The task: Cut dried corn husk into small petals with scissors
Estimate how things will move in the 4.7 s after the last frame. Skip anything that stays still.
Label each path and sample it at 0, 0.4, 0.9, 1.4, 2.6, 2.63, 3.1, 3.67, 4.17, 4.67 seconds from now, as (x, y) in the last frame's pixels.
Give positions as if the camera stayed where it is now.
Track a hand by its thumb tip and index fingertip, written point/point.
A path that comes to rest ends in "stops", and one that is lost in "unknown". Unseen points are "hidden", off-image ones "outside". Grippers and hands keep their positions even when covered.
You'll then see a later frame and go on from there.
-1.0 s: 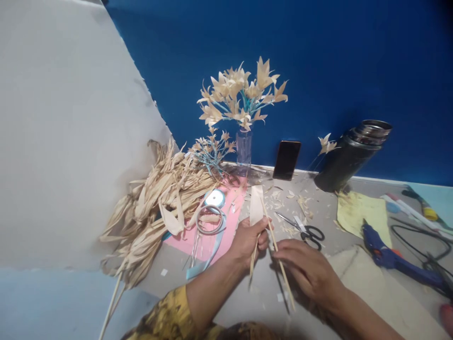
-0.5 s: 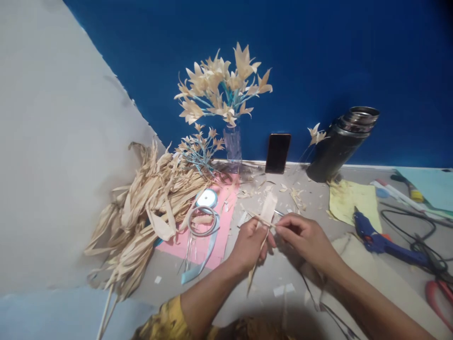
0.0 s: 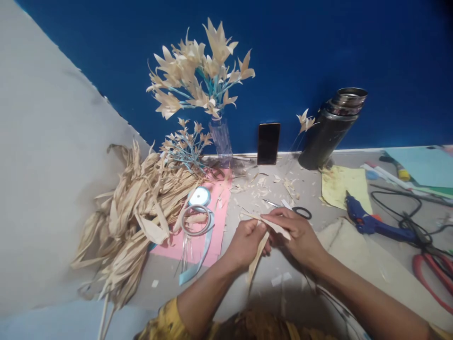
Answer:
pale dried corn husk strip: (268, 229) (273, 230) (262, 216) (264, 214) (270, 241) (270, 241) (270, 205) (272, 215) (270, 201) (276, 196)
thin wooden stick: (270, 225) (277, 224) (277, 222) (285, 207) (282, 219) (283, 219) hidden hidden hidden (279, 237)
left hand: (270, 223)/(272, 241) (276, 231)/(279, 251) (267, 213)/(272, 216) (246, 208)/(243, 204) (270, 223)/(269, 230) (271, 224)/(269, 230) (274, 228)/(271, 233) (272, 228)/(272, 235) (271, 217)/(273, 228) (266, 175)/(256, 165)
right hand: (275, 226)/(263, 225) (282, 216)/(274, 215) (269, 223)/(269, 221) (285, 210)/(295, 222) (271, 216)/(263, 219) (272, 216)/(264, 219) (319, 183)/(318, 172) (289, 203)/(281, 203) (274, 202)/(272, 207) (289, 189)/(287, 186)

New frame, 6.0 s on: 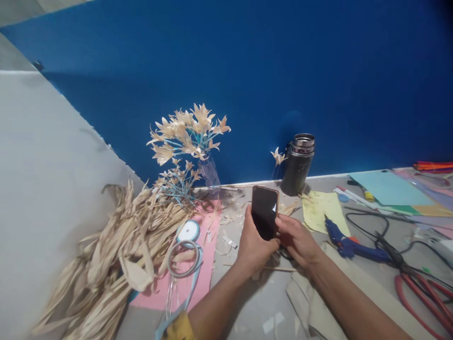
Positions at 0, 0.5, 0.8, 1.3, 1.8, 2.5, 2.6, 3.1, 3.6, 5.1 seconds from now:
black smartphone: (265, 212) (265, 215) (273, 224) (271, 226) (272, 224) (276, 221) stops
left hand: (280, 239)/(257, 204) (283, 241)/(249, 205) (247, 235)/(242, 222) (265, 248)/(262, 222) (227, 221)/(235, 234) (240, 227)/(244, 242) (240, 228)/(244, 242) (241, 227)/(244, 242) (241, 227)/(244, 242) (254, 184)/(257, 197)
right hand: (273, 220)/(265, 216) (277, 213)/(262, 216) (283, 210)/(258, 218) (286, 211)/(258, 224) (289, 208)/(258, 218) (291, 208)/(262, 213) stops

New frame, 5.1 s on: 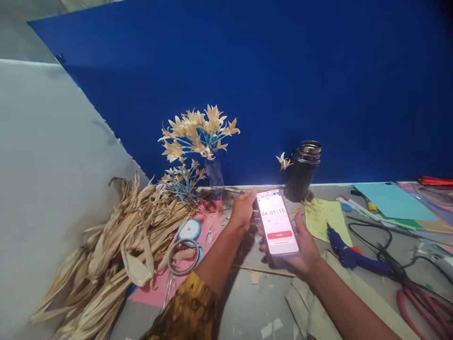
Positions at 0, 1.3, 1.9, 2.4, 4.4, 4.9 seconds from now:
pale dried corn husk strip: (258, 225) (258, 225) (258, 225) (258, 225) (303, 216) (309, 211)
black smartphone: (277, 223) hidden (254, 181) stops
right hand: (294, 212)/(265, 216) (280, 216)/(267, 230) (275, 220)/(265, 234) (268, 231)/(273, 246) (300, 209)/(300, 225) (307, 204)/(309, 216)

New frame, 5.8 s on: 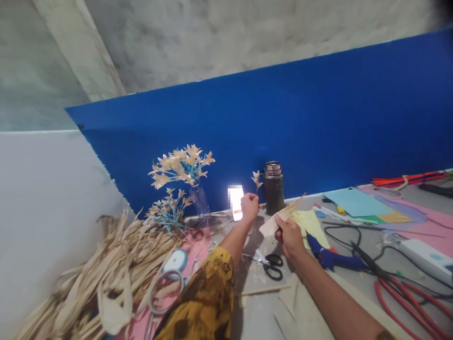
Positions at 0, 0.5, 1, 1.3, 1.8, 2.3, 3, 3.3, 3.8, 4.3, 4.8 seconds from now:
pale dried corn husk strip: (277, 220) (276, 220) (266, 226) (246, 253) (248, 245) (248, 254) (244, 265) (243, 266) (242, 268) (249, 280) (246, 287)
left hand: (259, 196)/(258, 197) (263, 200)/(259, 199) (253, 229)/(252, 234) (247, 251)/(243, 262) (247, 253)/(247, 262) (242, 253)/(241, 269) (238, 251)/(237, 264) (238, 252)/(237, 264) (237, 248)/(236, 255) (243, 256)/(241, 269) (238, 253)/(237, 260)
right hand: (274, 213)/(280, 227) (272, 214)/(277, 227) (258, 227)/(265, 239) (245, 245)/(253, 255) (247, 243)/(255, 256) (248, 247)/(253, 257) (243, 255)/(252, 266) (242, 256)/(251, 266) (242, 257)/(253, 266) (244, 249)/(249, 262) (242, 255)/(248, 269)

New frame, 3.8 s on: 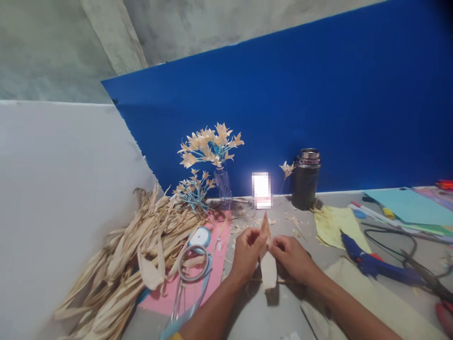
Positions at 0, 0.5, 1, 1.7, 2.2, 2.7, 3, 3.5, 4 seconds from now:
pale dried corn husk strip: (268, 255) (275, 267) (271, 273) (271, 269) (276, 272) (275, 274) (252, 248) (248, 249) (249, 251)
small black-handled scissors: (299, 260) (299, 260) (299, 260) (299, 260) (295, 258) (291, 256) (289, 254) (287, 250) (276, 246)
left hand: (264, 235)/(262, 241) (269, 244)/(267, 256) (264, 240)/(262, 247) (270, 237)/(267, 245) (270, 244)/(267, 258) (274, 250)/(270, 259) (260, 236)/(254, 237) (255, 244)/(251, 240) (254, 246)/(254, 242)
right hand: (269, 244)/(280, 256) (271, 237)/(274, 250) (268, 242)/(274, 257) (271, 238)/(271, 245) (272, 240)/(277, 253) (278, 235)/(280, 247) (289, 240)/(291, 246) (303, 258)/(302, 257) (280, 254)/(290, 259)

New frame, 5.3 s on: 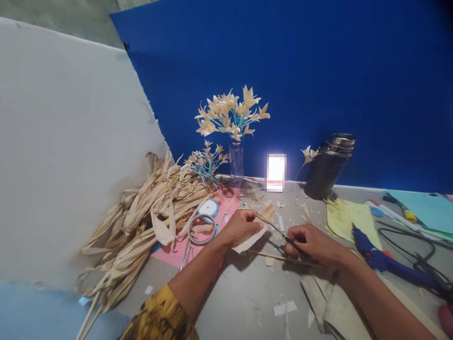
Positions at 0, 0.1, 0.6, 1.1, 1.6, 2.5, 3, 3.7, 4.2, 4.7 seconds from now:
pale dried corn husk strip: (255, 231) (255, 231) (253, 243) (250, 247) (250, 248) (251, 251) (254, 256) (262, 247) (257, 253) hidden
small black-handled scissors: (282, 236) (282, 236) (283, 243) (279, 228) (273, 232) (282, 220) (287, 222) (280, 238) (289, 221) (302, 220)
left hand: (263, 228)/(263, 226) (263, 229)/(262, 227) (264, 216)/(261, 221) (260, 208)/(253, 210) (262, 210)/(254, 215) (268, 214)/(259, 216) (276, 226)/(272, 230) (276, 221)/(272, 225) (268, 217)/(267, 218) (279, 229)/(285, 230)
right hand: (285, 249)/(299, 251) (286, 248)/(302, 250) (284, 251)/(300, 253) (277, 235)/(287, 247) (267, 239)/(282, 254) (270, 232)/(273, 231) (278, 230)/(282, 230) (280, 239)/(276, 239) (296, 224)/(298, 227) (285, 215)/(280, 235)

